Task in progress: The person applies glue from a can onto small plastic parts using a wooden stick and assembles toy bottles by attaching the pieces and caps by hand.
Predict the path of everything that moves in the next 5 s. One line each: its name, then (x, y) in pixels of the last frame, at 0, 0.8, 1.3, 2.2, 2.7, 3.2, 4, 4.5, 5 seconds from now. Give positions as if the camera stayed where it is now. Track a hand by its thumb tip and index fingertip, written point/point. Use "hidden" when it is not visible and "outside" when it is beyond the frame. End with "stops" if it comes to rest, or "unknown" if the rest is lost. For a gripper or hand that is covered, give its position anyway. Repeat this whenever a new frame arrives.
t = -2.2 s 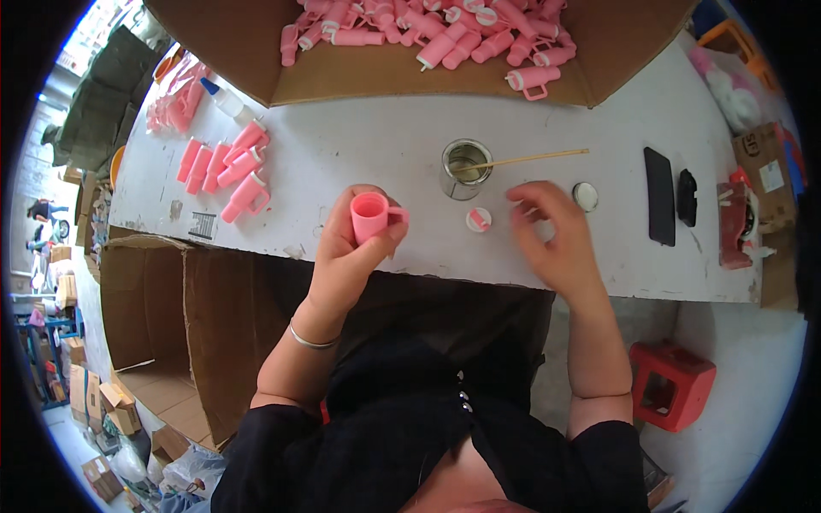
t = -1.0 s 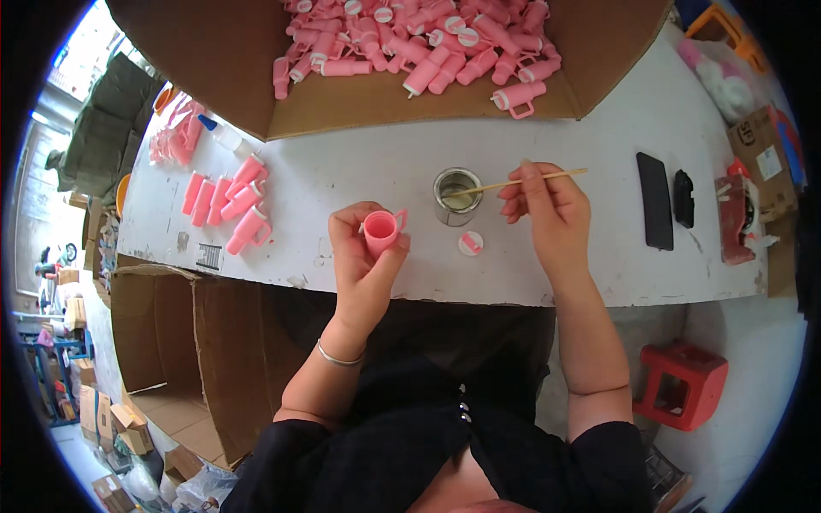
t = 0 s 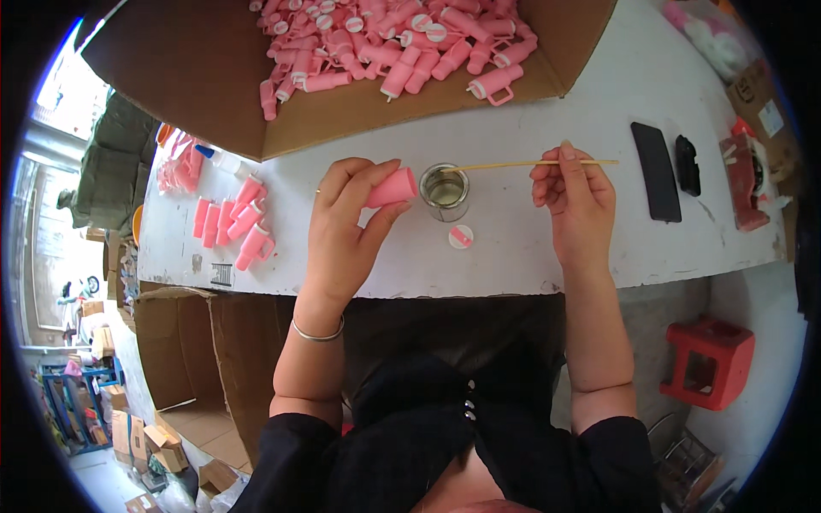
pink toy cup with handle: (390, 190) (382, 202) (377, 210) (399, 200) (401, 181) (399, 171) (399, 176) (399, 176) (379, 186)
wooden glue stick: (529, 163) (488, 177) (512, 167) (531, 172) (534, 176) (525, 180) (530, 187) (512, 239) (526, 218)
left hand: (400, 205)/(392, 167) (395, 215)/(383, 178) (394, 222)/(379, 187) (408, 216)/(403, 177) (409, 200)/(409, 159) (408, 192)/(408, 149) (404, 196)/(405, 153) (408, 196)/(404, 152) (392, 207)/(382, 163)
right hand: (571, 147)/(546, 156) (473, 178)/(478, 173) (529, 146)/(512, 158) (562, 153)/(534, 160) (560, 168)/(533, 166) (551, 175)/(525, 173) (567, 184)/(537, 181) (503, 237)/(513, 221) (515, 223)/(525, 211)

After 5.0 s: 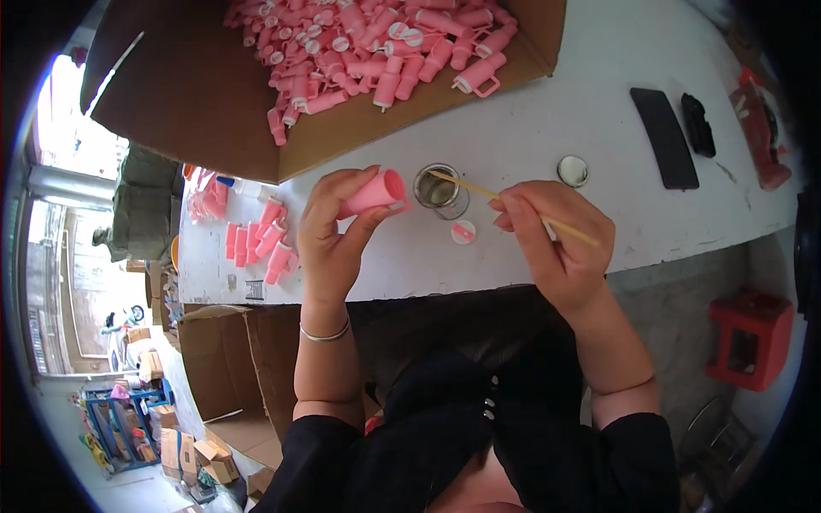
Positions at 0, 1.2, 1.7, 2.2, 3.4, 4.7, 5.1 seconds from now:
pink toy cup with handle: (375, 194) (414, 236) (427, 240) (424, 242) (401, 253) (435, 280) (440, 282)
wooden glue stick: (513, 206) (471, 247) (457, 247) (477, 227) (502, 207) (483, 170) (483, 170)
white toy lid with straw: (463, 232) (463, 232) (463, 232) (463, 232) (463, 232) (457, 269) (475, 271)
left hand: (391, 212)/(373, 173) (382, 216)/(422, 216) (393, 218)/(432, 220) (384, 220)/(436, 217) (368, 234)/(419, 224) (426, 280)/(434, 261) (441, 290)/(440, 265)
right hand: (501, 212)/(508, 199) (483, 272)/(477, 255) (468, 284)/(459, 261) (482, 257)/(473, 234) (498, 210)/(493, 196) (475, 279)/(452, 252) (482, 287)/(468, 250)

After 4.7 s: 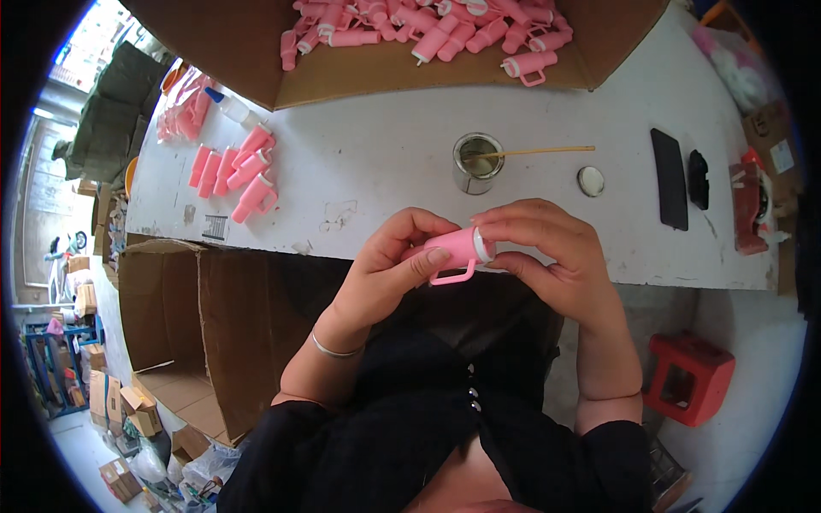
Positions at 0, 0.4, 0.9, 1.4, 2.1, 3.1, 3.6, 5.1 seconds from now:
pink toy cup with handle: (449, 251) (459, 254) (466, 256) (500, 261) (470, 248) (461, 271) (464, 275) (414, 224)
white toy lid with straw: (482, 244) (498, 251) (506, 251) (523, 250) (496, 232) (481, 261) (478, 261) (413, 197)
left hand: (442, 249)/(451, 230) (458, 263)/(462, 236) (466, 264)/(467, 239) (488, 282)/(491, 251) (464, 246)/(473, 226) (464, 281)/(475, 233) (459, 285)/(472, 243) (454, 233)/(436, 198)
right hand: (498, 258)/(490, 225) (502, 268)/(502, 227) (514, 273)/(510, 223) (524, 244)/(505, 213) (507, 250)/(502, 213) (495, 276)/(489, 238) (488, 281)/(483, 224) (478, 250)/(472, 232)

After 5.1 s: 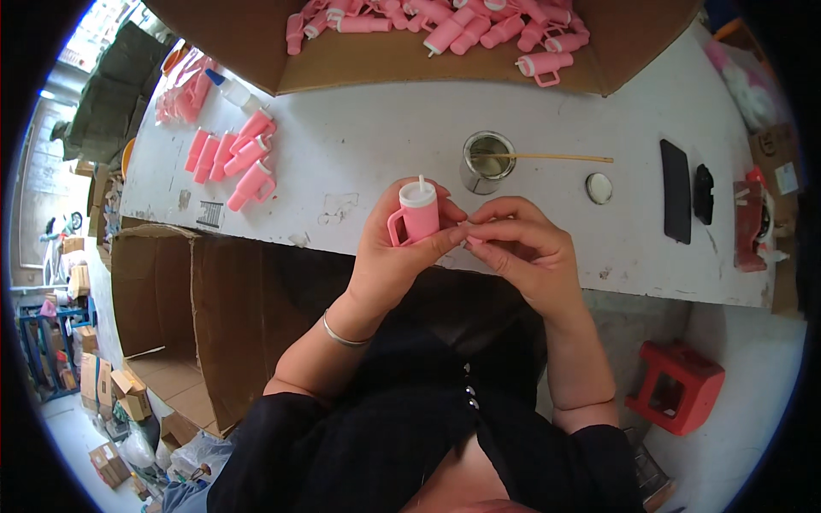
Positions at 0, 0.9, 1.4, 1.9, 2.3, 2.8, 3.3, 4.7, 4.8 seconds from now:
pink toy cup with handle: (418, 222) (396, 200) (394, 185) (407, 181) (412, 178) stops
wooden glue stick: (544, 156) (544, 156) (565, 170) (564, 190) (549, 230) (540, 235) (536, 238) stops
white toy lid with straw: (418, 194) (387, 166) (384, 155) (398, 149) (403, 147) stops
small pink plastic tab: (470, 237) (451, 199) (447, 183) (459, 175) stops
left hand: (459, 233)/(442, 195) (433, 207)/(417, 172) (429, 186)/(412, 158) (440, 180)/(424, 154) stops
right hand: (483, 253)/(478, 234) (535, 176)/(554, 153) (554, 169)/(545, 165) (592, 197)/(572, 188) (559, 249)/(556, 237) (541, 252)/(543, 240) (534, 255)/(539, 243) (538, 262)/(534, 255) (533, 263)/(532, 254)

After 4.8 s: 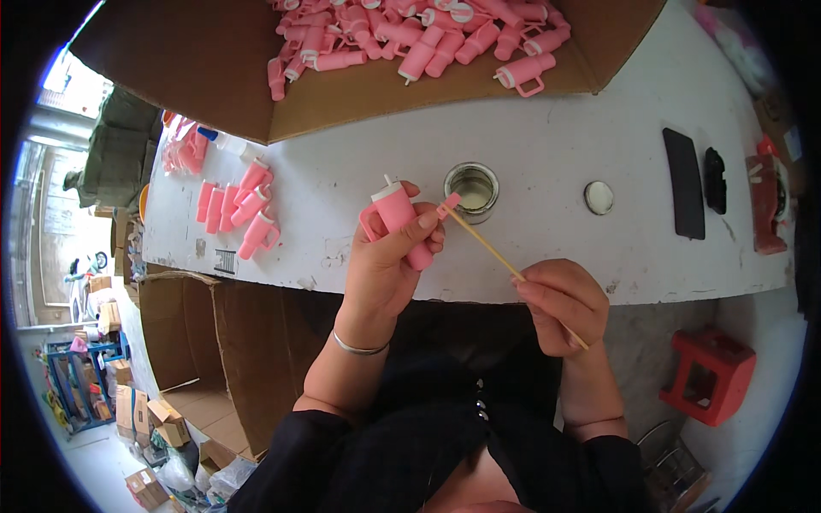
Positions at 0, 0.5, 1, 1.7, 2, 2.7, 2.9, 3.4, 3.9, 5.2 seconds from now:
pink toy cup with handle: (400, 219) (398, 220) (395, 231) (396, 250) (412, 263) (441, 289) (434, 290) (416, 308) (419, 321) (442, 322)
wooden glue stick: (517, 274) (519, 273) (541, 211) (525, 190) stops
white toy lid with straw: (387, 190) (384, 190) (380, 203) (383, 223) (400, 234) (431, 252) (434, 262) (451, 291) (454, 307) (467, 322)
small pink plastic tab: (449, 204) (446, 205) (447, 217) (456, 238) (470, 258) (495, 282) (509, 282) (499, 283) (476, 297) (471, 322)
left hand: (425, 213)/(414, 189) (422, 214)/(413, 187) (427, 227)/(410, 196) (436, 254)/(412, 220) (446, 272)/(430, 229) (467, 294)/(465, 253) (466, 306)/(458, 254) (443, 328)/(436, 289) (442, 338)/(421, 298) (443, 341)/(451, 300)
right hand: (527, 292)/(522, 286) (528, 288)/(527, 280) (526, 211)/(523, 198) (480, 271)/(493, 222) (463, 287)/(483, 236) (477, 302)/(498, 259) (493, 302)/(509, 262) (502, 302)/(498, 262) (502, 306)/(475, 280) (498, 362)/(462, 310)

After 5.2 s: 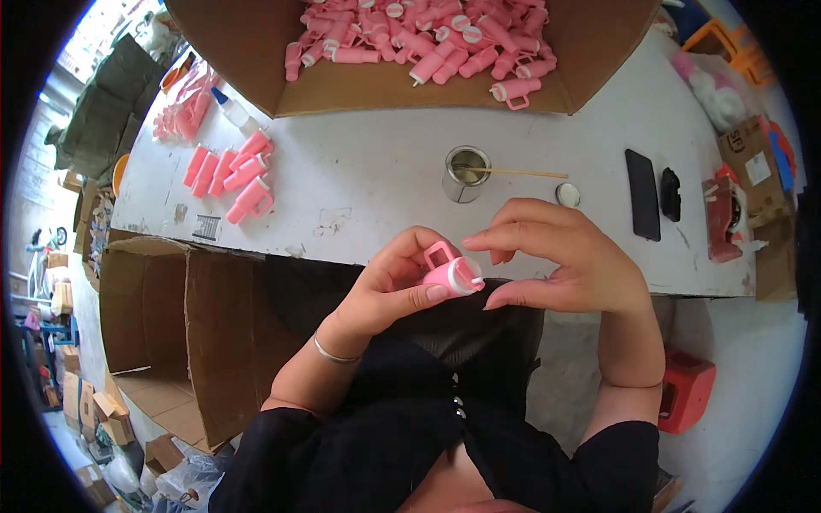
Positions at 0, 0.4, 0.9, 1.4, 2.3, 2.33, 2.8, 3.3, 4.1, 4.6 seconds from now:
pink toy cup with handle: (441, 276) (448, 276) (445, 285) (434, 257) (425, 248) (426, 248) (410, 233) (420, 247) (436, 272) (432, 284)
white toy lid with straw: (464, 276) (469, 278) (471, 288) (458, 256) (447, 238) (448, 238) (423, 222) (434, 241) (452, 273) (452, 294)
small pink plastic tab: (468, 276) (475, 277) (477, 288) (459, 258) (448, 238) (449, 238) (423, 221) (434, 239) (454, 272) (453, 294)
left hand: (443, 291)/(450, 257) (450, 290)/(459, 255) (452, 301)/(458, 262) (446, 280)/(445, 238) (435, 259)/(429, 228) (435, 258)/(430, 228) (415, 242)/(409, 216) unknown
right hand: (497, 306)/(471, 248) (492, 295)/(479, 262) (494, 300)/(491, 280) (484, 300)/(479, 218) (597, 228)/(499, 219) (598, 228)/(501, 218) (497, 259)/(529, 211) (512, 301)/(538, 264) (454, 296)/(452, 245) (453, 321)/(446, 276)

